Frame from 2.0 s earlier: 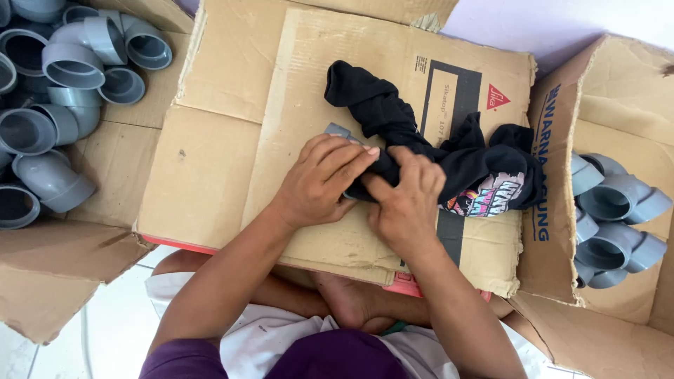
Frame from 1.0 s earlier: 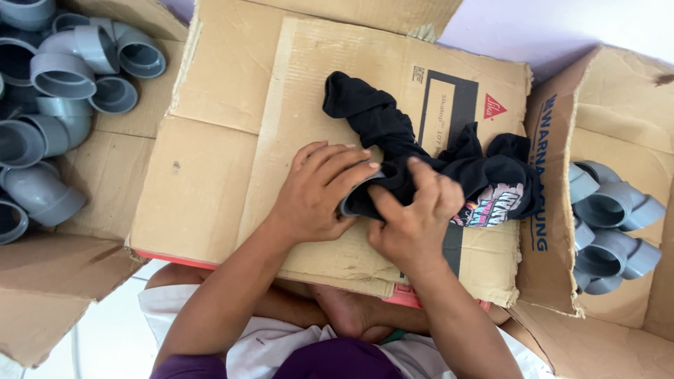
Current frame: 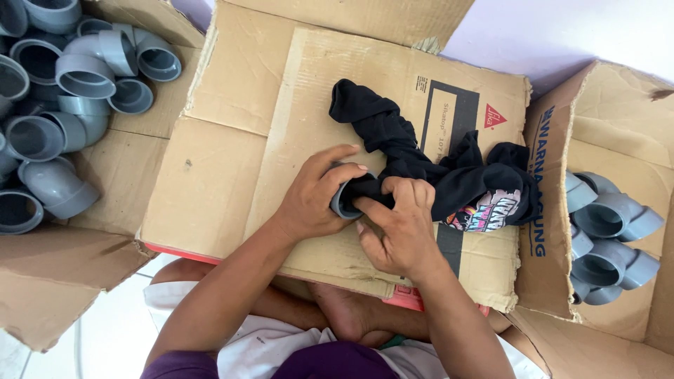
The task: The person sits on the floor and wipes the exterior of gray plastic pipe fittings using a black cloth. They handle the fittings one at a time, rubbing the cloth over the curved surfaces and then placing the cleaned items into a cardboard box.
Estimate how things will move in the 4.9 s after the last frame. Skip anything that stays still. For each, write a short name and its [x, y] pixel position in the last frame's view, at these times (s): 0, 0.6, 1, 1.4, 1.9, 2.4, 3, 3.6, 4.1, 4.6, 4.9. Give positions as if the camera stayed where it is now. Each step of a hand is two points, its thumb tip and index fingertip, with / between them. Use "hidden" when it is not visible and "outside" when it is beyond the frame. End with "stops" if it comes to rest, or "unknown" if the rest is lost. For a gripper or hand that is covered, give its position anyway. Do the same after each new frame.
gray plastic pipe elbow: [343, 192] [354, 188] [364, 182] [357, 182] [356, 175] [351, 173] [349, 175] [345, 174] [356, 178] [351, 179] [369, 168]
left hand: [370, 197]/[366, 166] [364, 203]/[367, 163] [376, 201]/[360, 178] [368, 205]/[357, 157] [344, 196]/[346, 151] [345, 195]/[351, 153] [342, 197]/[347, 159] [336, 187]/[350, 156] [363, 194]/[363, 150] [355, 188]/[361, 172] [359, 195]/[381, 164]
right hand: [360, 222]/[357, 205] [382, 210]/[372, 182] [402, 221]/[397, 203] [389, 207]/[385, 189] [420, 184]/[438, 161] [374, 204]/[365, 193] [380, 205]/[374, 184] [387, 196]/[376, 183] [369, 203]/[366, 192] [368, 205]/[359, 196] [398, 201]/[375, 196]

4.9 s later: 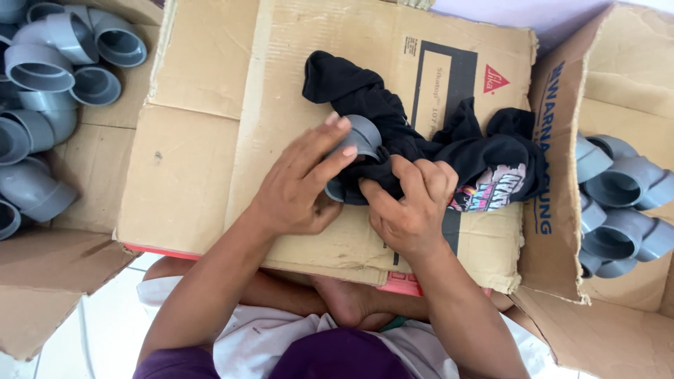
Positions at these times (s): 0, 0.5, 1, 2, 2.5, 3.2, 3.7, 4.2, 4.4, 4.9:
black cloth with colorful print: [427, 145] [426, 146] [425, 146] [429, 149] [425, 147] [423, 147] [423, 147] [436, 153] [425, 158] [421, 159]
gray plastic pipe elbow: [351, 151] [342, 154] [340, 170] [340, 171] [336, 170] [332, 173] [336, 176] stops
left hand: [344, 181]/[361, 146] [349, 181]/[368, 154] [343, 204]/[373, 156] [355, 175]/[351, 151] [354, 173]/[346, 142] [349, 184]/[337, 140] [351, 184]/[347, 146] [354, 217]/[327, 143] [354, 215]/[328, 140] [336, 203]/[331, 148]
right hand: [385, 186]/[360, 182] [375, 187]/[348, 183] [366, 187]/[350, 188] [357, 209]/[331, 190] [352, 206]/[346, 160] [389, 174]/[430, 164] [361, 229]/[360, 181] [395, 191]/[404, 176] [369, 208]/[379, 184] [372, 184]/[378, 191]

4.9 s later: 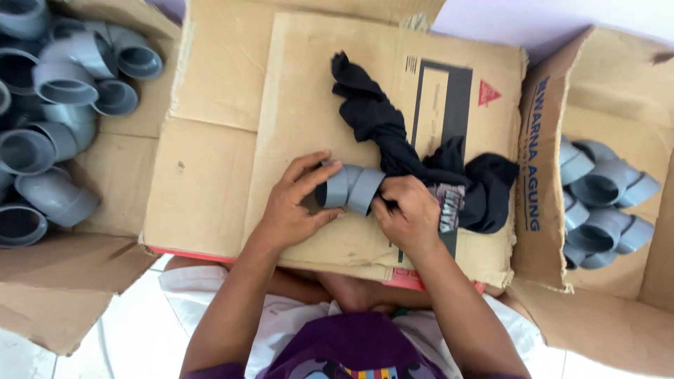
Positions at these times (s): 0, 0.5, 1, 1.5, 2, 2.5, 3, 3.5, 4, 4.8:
gray plastic pipe elbow: [350, 186] [346, 186] [358, 185] [353, 185] [361, 192] [362, 194] [358, 191] [348, 192] [343, 194] [341, 185]
left hand: [345, 210]/[341, 161] [353, 204]/[327, 150] [350, 209]/[338, 161] [339, 203]/[335, 168] [353, 214]/[359, 188] [350, 211]/[379, 173] [348, 229]/[376, 175] [352, 212]/[365, 199] [353, 213]/[367, 189] [355, 211]/[346, 174]
right hand: [376, 191]/[382, 198] [393, 203]/[382, 184] [384, 195]/[388, 193] [395, 192]/[391, 194] [387, 202]/[390, 188] [391, 198]/[390, 191] [391, 194]/[392, 192] [386, 198]/[388, 200] [369, 208]/[371, 191] [369, 222]/[366, 213]

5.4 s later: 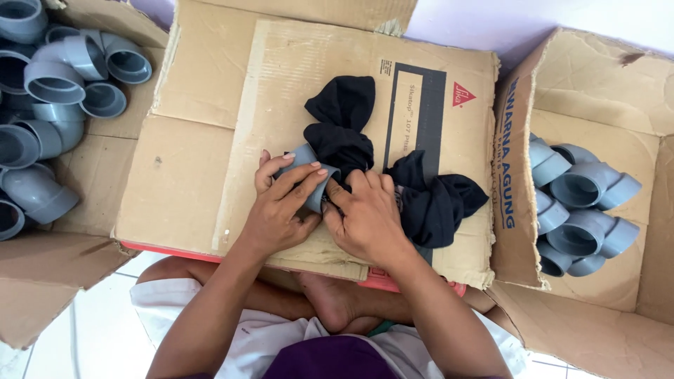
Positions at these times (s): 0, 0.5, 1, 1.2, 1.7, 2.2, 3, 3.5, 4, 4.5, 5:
black cloth with colorful print: [390, 168] [391, 167] [405, 150] [399, 149] [397, 156] stops
gray plastic pipe elbow: [307, 177] [308, 177] [310, 187] [319, 194] [312, 194] [313, 220] [376, 241] [407, 273] [556, 273] outside [606, 183]
left hand: [321, 202]/[327, 172] [321, 205]/[312, 169] [328, 226]/[298, 175] [333, 226]/[308, 186] [315, 231]/[302, 177] [306, 250]/[297, 196] [398, 299]/[351, 222] [399, 304]/[397, 249] [518, 310]/[536, 246] [647, 280]/outside [576, 211]/[604, 163]
right hand: [328, 204]/[324, 188] [355, 224]/[359, 223] [381, 188]/[384, 169] [345, 191]/[351, 158] [329, 208]/[338, 175] [326, 244]/[319, 201] [389, 290]/[377, 251] [417, 306]/[422, 250] [538, 299]/[585, 265] [646, 272]/outside [590, 218]/[631, 171]

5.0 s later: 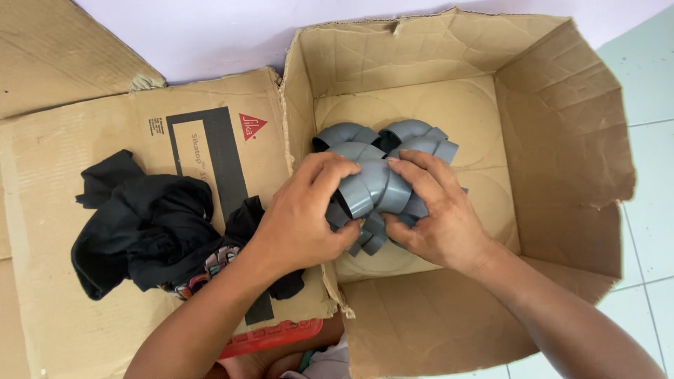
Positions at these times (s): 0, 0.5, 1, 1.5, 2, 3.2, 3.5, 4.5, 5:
gray plastic pipe elbow: [373, 185] [361, 187] [360, 188] [362, 188] [362, 189] [345, 194] stops
left hand: [355, 224]/[357, 170] [342, 215]/[343, 172] [345, 221]/[344, 172] [357, 213]/[354, 171] [361, 216]/[357, 157] [327, 240]/[320, 174] [208, 300]/[174, 237] outside outside
right hand: [388, 215]/[392, 164] [374, 213]/[373, 166] [370, 219]/[370, 167] [367, 215]/[366, 173] [367, 214]/[366, 174] [351, 229]/[348, 178] [250, 281]/[214, 233] outside outside

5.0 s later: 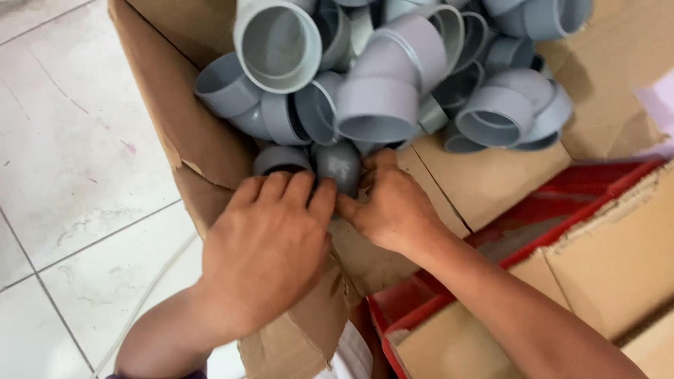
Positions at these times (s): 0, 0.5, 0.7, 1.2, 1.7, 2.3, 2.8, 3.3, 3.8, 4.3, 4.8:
gray plastic pipe elbow: [339, 168] [358, 208] [362, 201] [382, 215] outside outside outside outside outside outside outside
left hand: [318, 220]/[319, 201] [332, 256]/[333, 166] [319, 216]/[328, 162] [337, 256]/[335, 160] outside outside outside outside outside outside outside
right hand: [335, 200]/[366, 168] [359, 226]/[356, 196] [369, 235]/[363, 185] [385, 248]/[384, 202] outside outside outside outside outside outside outside

